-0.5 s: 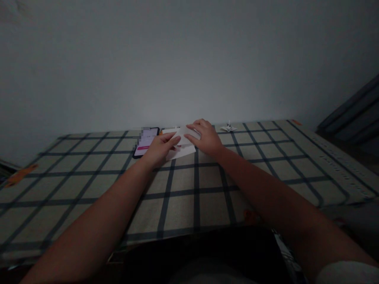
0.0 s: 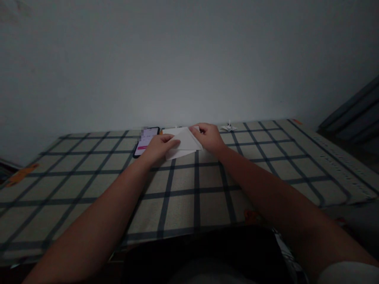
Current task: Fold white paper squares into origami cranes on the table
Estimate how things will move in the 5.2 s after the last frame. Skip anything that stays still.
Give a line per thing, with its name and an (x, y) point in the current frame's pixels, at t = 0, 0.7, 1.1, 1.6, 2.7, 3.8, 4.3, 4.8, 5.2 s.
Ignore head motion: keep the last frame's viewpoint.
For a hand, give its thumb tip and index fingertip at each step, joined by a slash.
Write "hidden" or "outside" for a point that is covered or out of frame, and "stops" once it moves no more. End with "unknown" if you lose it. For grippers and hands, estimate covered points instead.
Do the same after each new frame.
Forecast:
white paper square: (185, 140) (183, 146) (183, 149) (182, 149) (180, 148) (180, 149) (179, 151) stops
left hand: (180, 142)/(180, 142) (180, 140)/(184, 143) (181, 141)/(183, 143) (181, 143)/(183, 145) (177, 138)/(176, 141) (183, 142)/(179, 149) (184, 143)/(181, 149) (183, 144)/(177, 152) (185, 145)/(180, 153)
right hand: (190, 128)/(189, 133) (185, 135)/(184, 137) (183, 138)/(183, 139) (183, 138)/(182, 139) (183, 136)/(192, 141) (184, 138)/(195, 142) (185, 141)/(190, 145) (185, 140)/(191, 144) (184, 143)/(190, 145)

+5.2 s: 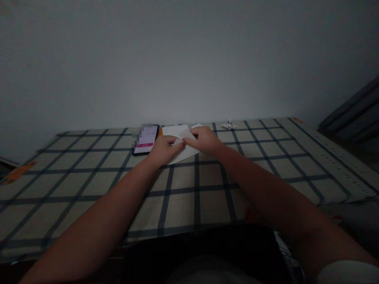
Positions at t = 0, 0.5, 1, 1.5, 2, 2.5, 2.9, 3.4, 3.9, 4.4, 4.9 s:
white paper square: (178, 151) (178, 151) (177, 153) (175, 153) (175, 153) (173, 153) (172, 154) (172, 154) stops
white paper strip: hidden hidden (188, 132) (184, 131) (185, 132) (180, 132) (180, 132) (182, 130) (177, 132) stops
left hand: (185, 143)/(180, 151) (183, 141)/(180, 147) (186, 142)/(184, 144) (184, 142)/(181, 142) (187, 145)/(184, 145) (184, 142)/(181, 142) (188, 144)/(184, 142) (187, 145)/(183, 145) (184, 143)/(181, 142) (186, 145)/(183, 145) (187, 147)/(183, 147)

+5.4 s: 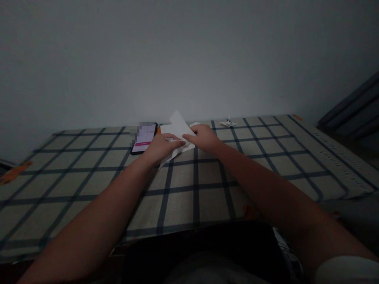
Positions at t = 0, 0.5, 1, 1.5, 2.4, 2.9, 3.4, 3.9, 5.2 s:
white paper square: (169, 155) (168, 154) (168, 154) (170, 150) (174, 144) (178, 140) (177, 134) (180, 133) (178, 127)
white paper strip: (181, 125) (177, 124) (176, 124) (199, 98) (200, 130) (197, 129) (192, 128) hidden hidden
left hand: (186, 143)/(182, 145) (185, 143)/(182, 143) (184, 141)/(181, 141) (181, 137)/(179, 137) (178, 132)/(174, 128) (178, 129)/(177, 127) (179, 131)/(176, 131) (174, 128)/(169, 130) (165, 122)/(176, 121)
right hand: (184, 137)/(190, 141) (184, 139)/(190, 143) (184, 138)/(190, 143) (198, 117)/(199, 125) (206, 134)/(215, 134) (186, 127)/(191, 134) (192, 117)/(196, 119) (190, 131)/(191, 120) (182, 134)/(184, 139)

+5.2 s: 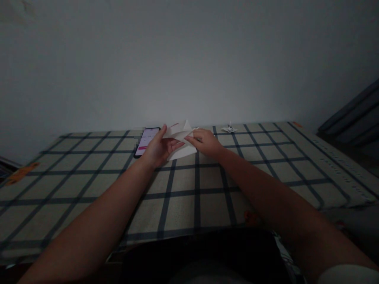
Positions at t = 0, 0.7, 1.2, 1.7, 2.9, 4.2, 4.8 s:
white paper square: (181, 133) (180, 134) (183, 137) (182, 139) (184, 134) (190, 150) (181, 133)
left hand: (169, 128)/(179, 126) (173, 130)/(182, 128) (183, 138)/(183, 132) (186, 141)/(184, 135) (181, 136)/(177, 141) (189, 148)/(183, 152) (179, 134)/(175, 139)
right hand: (185, 139)/(186, 144) (188, 135)/(193, 143) (188, 133)/(190, 132) (187, 133)/(192, 142) (193, 125)/(193, 132) (192, 127)/(194, 131) (190, 130)/(191, 136)

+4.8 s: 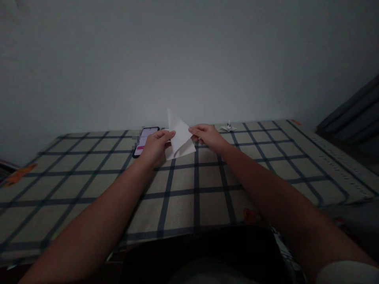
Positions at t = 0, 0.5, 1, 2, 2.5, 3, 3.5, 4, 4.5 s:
white paper square: (179, 133) (180, 132) (189, 142) (187, 142) (177, 134) (187, 140) (179, 128) stops
left hand: (177, 133)/(174, 138) (177, 132)/(175, 136) (186, 141)/(184, 147) (184, 138)/(183, 143) (173, 130)/(172, 134) (181, 134)/(186, 139) (168, 127)/(172, 130) (166, 130)/(165, 124) (163, 123)/(172, 129)
right hand: (188, 129)/(190, 135) (190, 129)/(192, 135) (186, 135)/(188, 138) (185, 135)/(188, 139) (187, 133)/(187, 137) (184, 135)/(190, 139) (194, 122)/(199, 129) (198, 129)/(193, 126) (193, 126)/(195, 130)

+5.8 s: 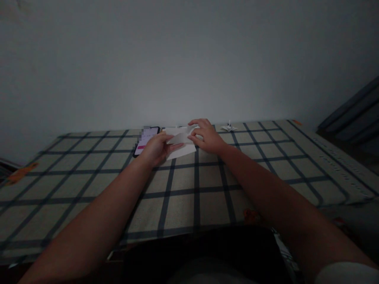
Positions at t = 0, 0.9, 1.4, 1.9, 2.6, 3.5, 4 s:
white paper square: (182, 136) (182, 137) (182, 134) (185, 143) (186, 147) (183, 136) (183, 140)
left hand: (175, 139)/(178, 129) (182, 138)/(181, 131) (180, 136)/(180, 127) (183, 141)/(183, 136) (185, 145)/(181, 147) (182, 138)/(179, 140) (182, 137)/(180, 141)
right hand: (189, 138)/(192, 141) (189, 135)/(190, 134) (191, 129)/(192, 128) (191, 132)/(193, 133) (190, 130)/(190, 131) (186, 135)/(190, 139) (187, 134)/(191, 139)

